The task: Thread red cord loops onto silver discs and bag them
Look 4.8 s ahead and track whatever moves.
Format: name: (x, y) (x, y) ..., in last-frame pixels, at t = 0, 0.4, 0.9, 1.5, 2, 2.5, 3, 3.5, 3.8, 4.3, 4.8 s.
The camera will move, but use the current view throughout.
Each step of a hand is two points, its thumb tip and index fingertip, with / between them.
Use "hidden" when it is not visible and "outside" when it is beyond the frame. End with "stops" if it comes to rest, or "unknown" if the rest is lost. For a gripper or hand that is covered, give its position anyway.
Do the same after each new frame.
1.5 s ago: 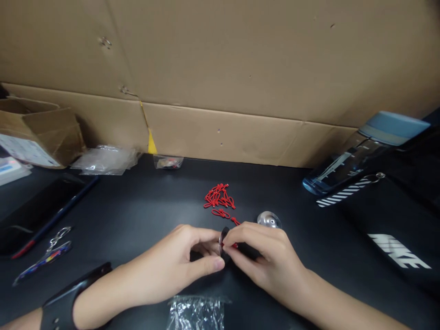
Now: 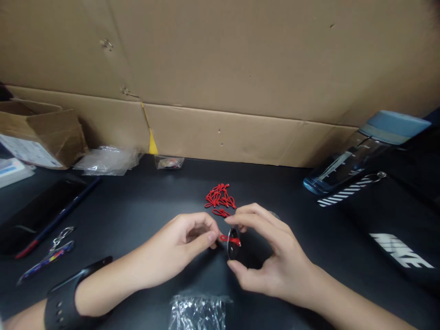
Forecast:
silver disc: (233, 244) (228, 245) (182, 221) hidden hidden hidden (161, 234) stops
silver disc: (270, 220) (270, 220) (270, 220) (272, 225) (274, 260) outside hidden hidden hidden hidden hidden
red cord loop: (228, 239) (221, 238) (177, 214) hidden hidden hidden hidden hidden hidden hidden hidden
red cord loop: hidden hidden hidden hidden hidden (234, 207) outside hidden hidden hidden hidden
left hand: (223, 235)/(221, 242) (219, 232)/(215, 241) (178, 212)/(177, 215) (185, 198)/(189, 198) (236, 222)/(240, 217) (240, 209)/(239, 209) unknown
right hand: (235, 261)/(226, 227) (232, 261)/(221, 232) (278, 235)/(264, 206) (283, 240)/(267, 211) (296, 218)/(288, 192) (315, 236)/(316, 205) unknown

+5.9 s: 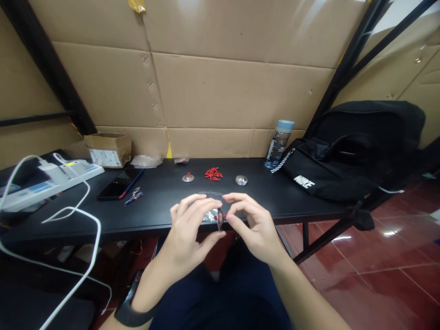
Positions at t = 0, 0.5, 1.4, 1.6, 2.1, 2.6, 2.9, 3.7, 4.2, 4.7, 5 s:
silver disc: (188, 178) (188, 178) (208, 219) (209, 220) (217, 224) (217, 221) (211, 216) (214, 220) (207, 217) (202, 214) (199, 215)
silver disc: (220, 218) (251, 198) (231, 216) (223, 220) (219, 224) (221, 217) (216, 215) (221, 222) (223, 209) (227, 204) (227, 202)
red cord loop: (188, 174) (189, 177) (213, 215) (210, 223) (214, 224) hidden hidden hidden hidden hidden hidden
red cord loop: (221, 217) (255, 198) (234, 213) (227, 216) (225, 214) (222, 213) (224, 216) (227, 223) (222, 209) (224, 201) (221, 201)
left hand: (220, 228)/(220, 207) (191, 188)/(191, 175) (204, 216)/(209, 216) (206, 220)/(206, 219) (213, 225)/(216, 220) (219, 231)/(218, 214) (212, 225)/(211, 209) (212, 219)/(213, 211) (199, 212)/(211, 202) (192, 213)/(209, 214) (190, 213)/(209, 216)
right hand: (230, 215)/(229, 219) (260, 197)/(260, 202) (236, 210)/(236, 216) (233, 212)/(231, 217) (223, 215)/(221, 218) (226, 218)/(223, 219) (219, 236)/(211, 222) (223, 232)/(219, 211) (221, 216)/(215, 203) (225, 210)/(219, 203) (223, 212)/(219, 204)

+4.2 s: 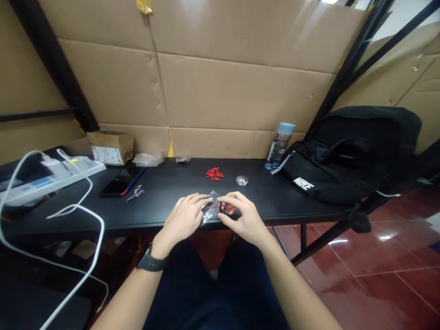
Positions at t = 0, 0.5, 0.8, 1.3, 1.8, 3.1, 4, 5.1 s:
silver disc: (208, 216) (202, 213) (200, 214) (198, 216) hidden hidden hidden hidden
silver disc: (224, 208) (228, 203) (227, 202) (218, 207) (212, 208) hidden hidden hidden
clear plastic bag: (211, 208) (211, 208) (209, 208) (206, 211) (200, 211) (199, 196) (203, 196) (209, 208)
left hand: (200, 211)/(212, 201) (193, 212)/(209, 213) (192, 212)/(210, 215) (193, 210)/(209, 215) (189, 209)/(196, 209) (202, 226)/(208, 212) (196, 220)/(207, 207) (200, 212)/(201, 214)
right hand: (222, 215)/(217, 202) (226, 209)/(220, 202) (224, 212)/(220, 204) (216, 215)/(211, 207) (215, 214)/(208, 206) (207, 206)/(206, 199) (204, 198)/(203, 190) (220, 207)/(219, 211)

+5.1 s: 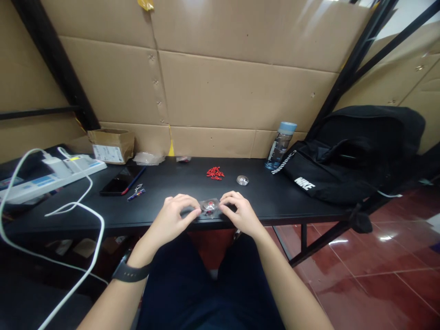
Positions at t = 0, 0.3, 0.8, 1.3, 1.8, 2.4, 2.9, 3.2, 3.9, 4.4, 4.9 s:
clear plastic bag: (210, 207) (211, 208) (213, 204) (210, 205) (208, 207) (203, 191) (199, 188) (197, 185) (197, 200) (205, 169) (202, 161)
left hand: (201, 211)/(201, 213) (207, 216)/(203, 217) (203, 208)/(201, 215) (198, 209)/(207, 201) (207, 213)/(206, 205) (202, 199)/(205, 201) (198, 196)/(200, 198) (192, 193)/(191, 194) (192, 195)/(193, 196) (186, 191)/(188, 191) (192, 194)/(196, 194)
right hand: (221, 206)/(220, 209) (222, 205)/(221, 209) (222, 203)/(224, 209) (224, 207)/(211, 194) (220, 212)/(210, 202) (214, 185)/(214, 182) (209, 186)/(205, 182) (206, 188)/(206, 181) (198, 201)/(194, 199) (208, 164)/(207, 166) (203, 163)/(201, 162)

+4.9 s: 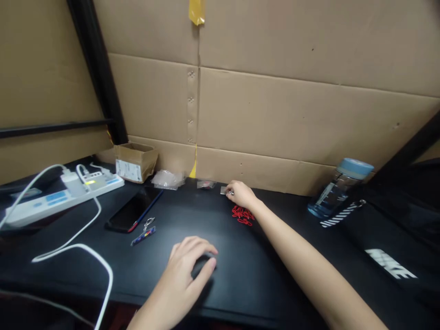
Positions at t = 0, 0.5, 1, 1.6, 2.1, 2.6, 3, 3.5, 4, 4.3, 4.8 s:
small clear packet with discs and red cord: (206, 184) (206, 184) (207, 184) (207, 187) (209, 186) (209, 185) (209, 187) (211, 185) (209, 187) (209, 186) (220, 183)
left hand: (215, 259)/(220, 256) (209, 190)/(210, 180) (204, 187)/(202, 189) (201, 184)/(203, 179) (209, 193)/(210, 185) (207, 181)/(205, 179) (203, 184)/(207, 181) (208, 188)/(209, 184) (212, 192)/(208, 187) (210, 190)/(206, 190) (221, 184)/(220, 185)
right hand: (228, 194)/(225, 192) (247, 199)/(241, 194) (269, 209)/(264, 206) (268, 210)/(263, 209) (270, 208)/(264, 208) (271, 209)/(265, 209) (273, 207)/(268, 210) (277, 200)/(272, 201) (233, 204)/(226, 203) (241, 211)/(235, 211) (235, 205)/(233, 205)

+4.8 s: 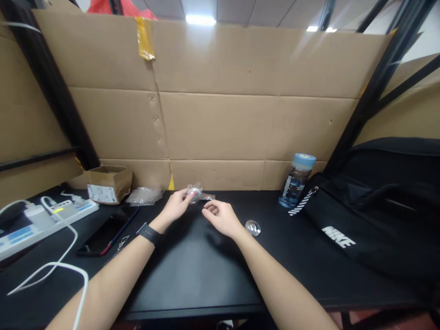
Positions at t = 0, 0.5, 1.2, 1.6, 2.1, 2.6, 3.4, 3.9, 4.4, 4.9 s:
small clear packet with discs and red cord: (195, 192) (213, 198) (210, 209) (211, 211) (211, 209) (208, 208) (210, 208) (214, 213) (210, 208) (207, 205)
left hand: (194, 193)/(196, 194) (212, 205)/(214, 200) (214, 208)/(216, 206) (211, 204)/(212, 208) (211, 206)/(212, 205) (212, 204)/(211, 203) (216, 216)/(217, 204) (213, 216)/(213, 202) (209, 203)/(209, 202) (206, 200)/(206, 198)
right hand: (205, 210)/(204, 211) (214, 195)/(212, 207) (211, 201)/(215, 212) (219, 210)/(222, 216) (222, 211)/(221, 198) (217, 205)/(212, 203) (217, 205)/(209, 194) (215, 208)/(214, 204) (214, 205)/(214, 200) (213, 207)/(213, 196)

